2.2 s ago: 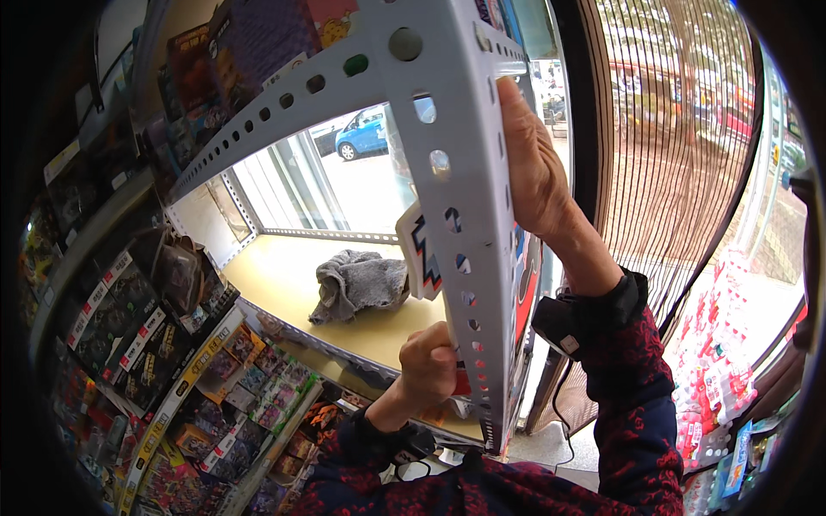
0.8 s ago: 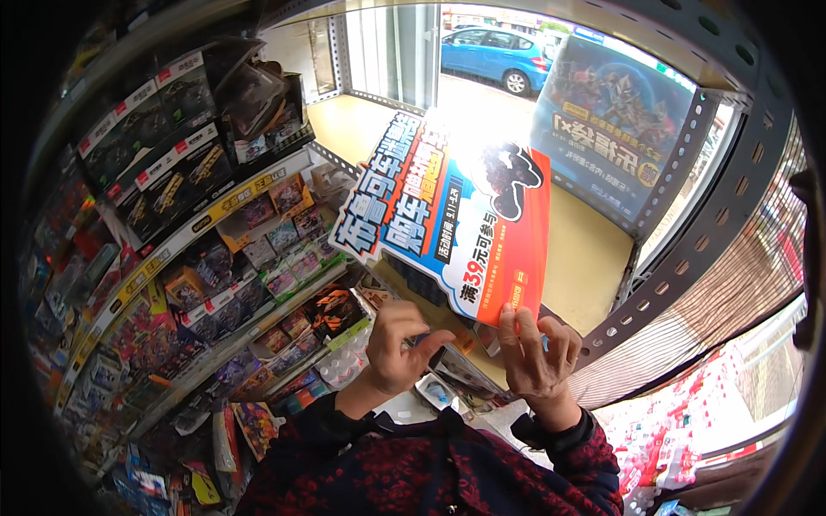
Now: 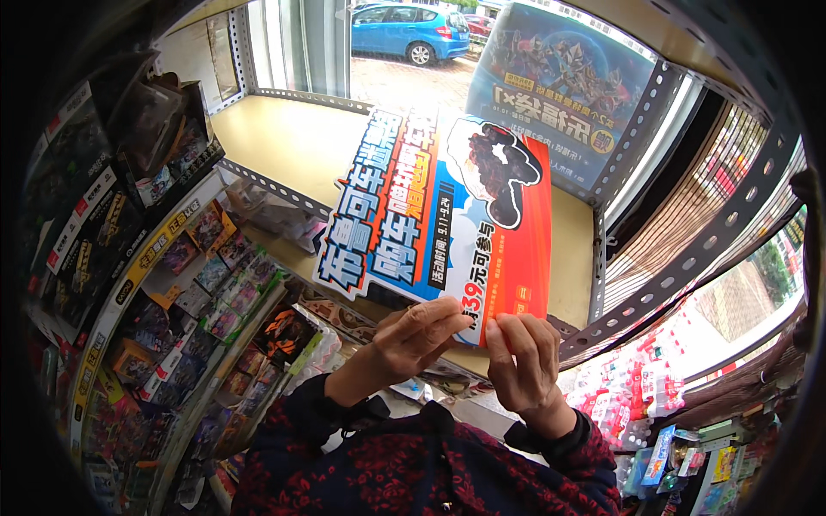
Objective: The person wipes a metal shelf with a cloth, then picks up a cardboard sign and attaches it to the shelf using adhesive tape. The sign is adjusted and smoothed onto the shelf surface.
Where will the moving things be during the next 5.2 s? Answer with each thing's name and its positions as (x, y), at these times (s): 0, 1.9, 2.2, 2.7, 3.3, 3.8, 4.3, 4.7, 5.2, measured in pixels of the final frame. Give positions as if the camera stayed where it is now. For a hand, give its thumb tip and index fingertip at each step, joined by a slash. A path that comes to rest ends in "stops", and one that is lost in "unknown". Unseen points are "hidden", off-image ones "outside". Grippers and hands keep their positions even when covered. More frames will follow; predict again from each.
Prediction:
colorful cardboard sign: (449, 217) (481, 219) (475, 220) (487, 218) (514, 201) (523, 181) (514, 181) (483, 201) (503, 142)
left hand: (453, 334)/(464, 316) (408, 278)/(426, 309) (406, 292)/(432, 297) (409, 296)/(438, 283) (437, 299)/(457, 281) (421, 270)/(436, 278) (408, 272)/(435, 248) (459, 314)/(473, 293) (512, 252)/(509, 231)
right hand: (492, 342)/(495, 323) (507, 327)/(494, 321) (517, 308)/(502, 284) (517, 307)/(504, 283) (541, 306)/(526, 277) (513, 304)/(502, 290) (511, 295)/(497, 285) (521, 299)/(500, 275) (573, 366)/(530, 376)

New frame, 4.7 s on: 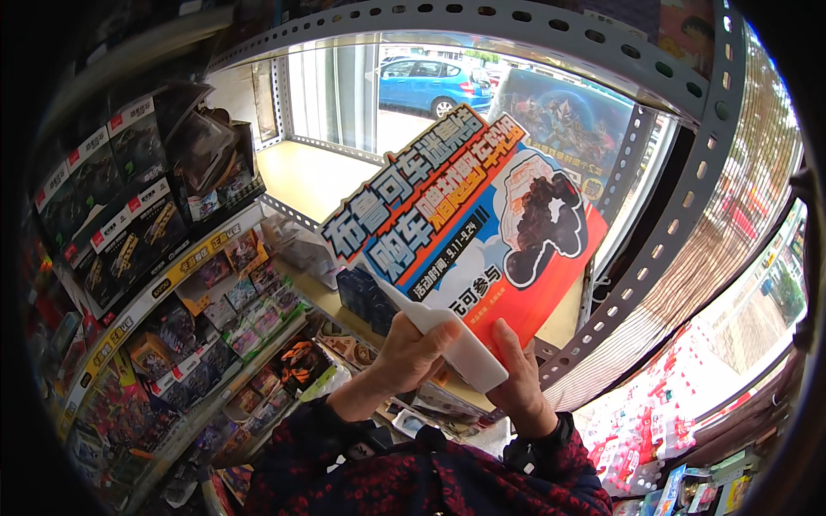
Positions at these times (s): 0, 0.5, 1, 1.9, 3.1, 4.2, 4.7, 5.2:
colorful cardboard sign: (471, 239) (486, 191) (546, 217) (580, 213) (630, 214) (636, 213) (638, 217) (642, 225)
left hand: (447, 325)/(461, 311) (493, 279)/(493, 264) (550, 299)/(544, 312) (567, 298)/(562, 265) (597, 330)/(613, 259) (610, 334)/(633, 256) (605, 335)/(628, 251) (591, 329)/(621, 247)
right hand: (504, 320)/(488, 302) (550, 379)/(513, 390) (630, 336)/(602, 341) (657, 198)/(663, 159) (662, 230)/(718, 204) (695, 223)/(745, 207) (687, 229)/(721, 211) (605, 304)/(628, 301)

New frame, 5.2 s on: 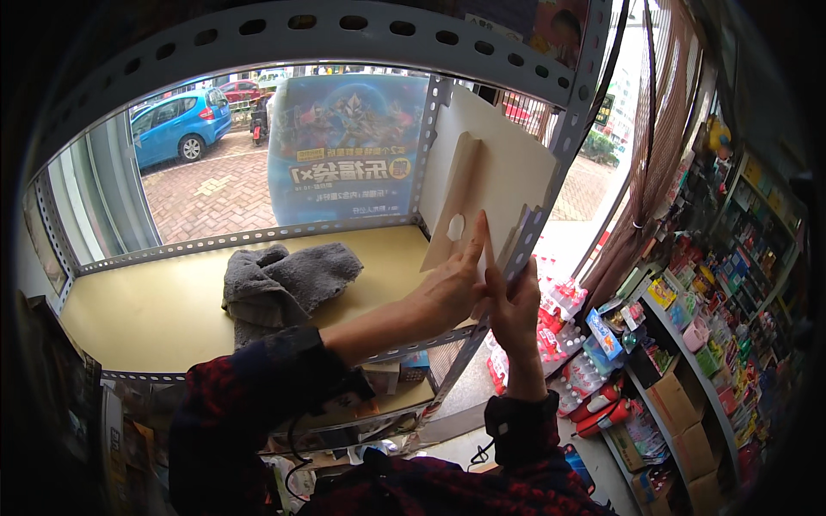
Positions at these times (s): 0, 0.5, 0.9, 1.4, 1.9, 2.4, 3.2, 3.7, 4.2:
colorful cardboard sign: (484, 187) (489, 183) (487, 184) (494, 178) (490, 178) (489, 177) (525, 183) (490, 187) (515, 157)
left hand: (483, 292)/(471, 214) (482, 288)/(478, 214) (484, 271)/(480, 220) (507, 254)/(483, 201) (496, 261)/(480, 201) (487, 256)/(487, 198) (554, 225)/(544, 142) (536, 214)/(502, 180) (506, 207)/(493, 194)
right hand: (490, 269)/(501, 253) (496, 265)/(519, 253) (491, 263)/(517, 254) (487, 259)/(516, 256) (482, 289)/(509, 269) (487, 288)/(508, 281) (500, 214)/(561, 185) (486, 263)/(524, 168) (486, 253)/(520, 162)

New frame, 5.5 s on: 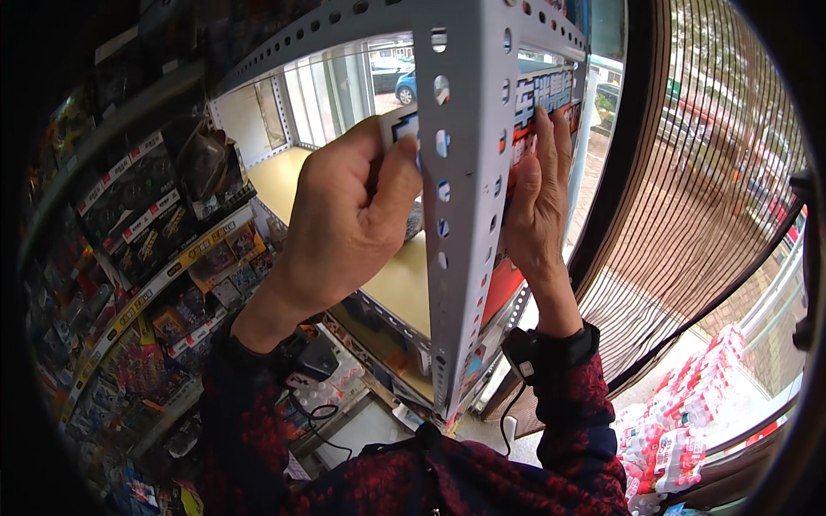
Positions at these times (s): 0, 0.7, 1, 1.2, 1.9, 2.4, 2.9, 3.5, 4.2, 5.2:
colorful cardboard sign: (519, 168) (451, 194) (396, 170) (359, 173) (369, 227) (380, 236) (369, 230) (363, 228) (371, 209) (382, 210)
left hand: (417, 145)/(421, 171) (414, 138)/(421, 143) (327, 102)/(330, 132) (261, 132)/(273, 156) (322, 310)/(305, 288) (320, 316)/(318, 302) (323, 319)/(318, 304) (331, 309)/(320, 296) (332, 289)/(326, 268) (315, 281)/(326, 289)
right hand: (525, 164)/(534, 118) (468, 214)/(486, 165) (482, 200)/(480, 170) (597, 262)/(586, 227) (379, 314)/(372, 296) (353, 332)/(335, 322) (334, 322)/(327, 306) (332, 309)/(328, 295) (341, 300)/(330, 283) (335, 307)/(331, 283)

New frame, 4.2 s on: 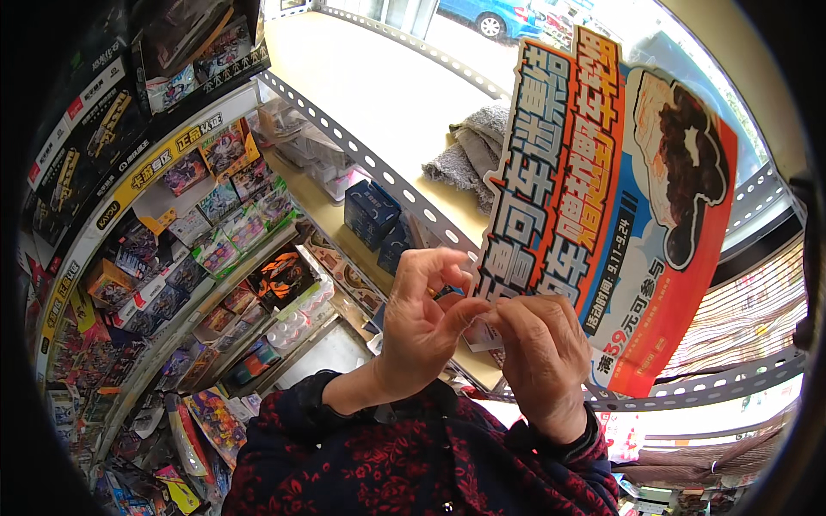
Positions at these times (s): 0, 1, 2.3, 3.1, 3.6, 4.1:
colorful cardboard sign: (607, 213) (618, 222) (726, 188) (731, 294) stops
left hand: (487, 307)/(463, 259) (484, 308)/(493, 317) (700, 294)/(727, 268) (718, 248)/(724, 182) (726, 260)/(729, 210) (716, 246)/(710, 212)
right hand: (498, 325)/(503, 309) (515, 353)/(536, 327) (651, 296)/(706, 285) (726, 355)/(745, 377) (732, 363)/(746, 389) (745, 337)/(767, 364)

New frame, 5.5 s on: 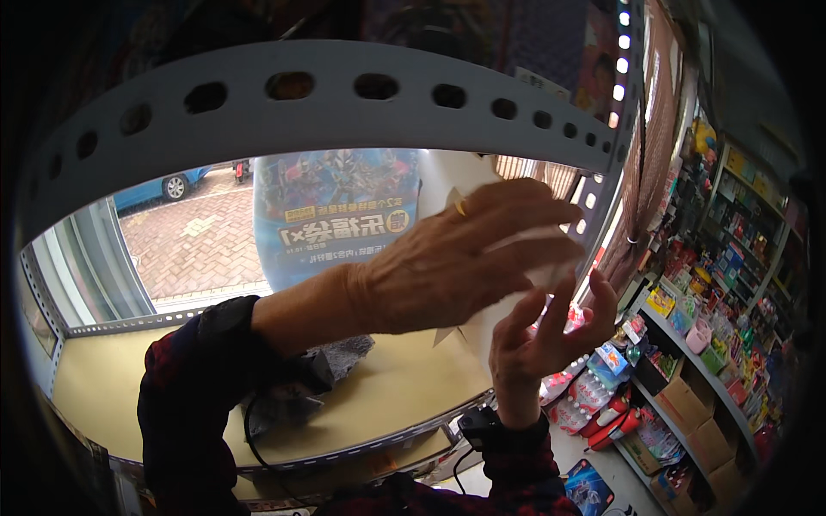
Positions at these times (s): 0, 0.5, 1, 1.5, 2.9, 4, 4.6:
colorful cardboard sign: (490, 310) (495, 296) (501, 299) (505, 299) (498, 298) stops
left hand: (501, 265)/(535, 228) (559, 283)/(566, 265) (558, 259)/(568, 246) (555, 268)/(562, 240) (548, 254)/(547, 252) (553, 281)/(564, 230) (563, 280)/(569, 236)
right hand: (537, 293)/(573, 269) (509, 345)/(564, 294) (506, 351)/(549, 302) (551, 282)/(567, 264) (566, 259)/(557, 227) (575, 246)/(552, 228) (569, 243)/(555, 230)

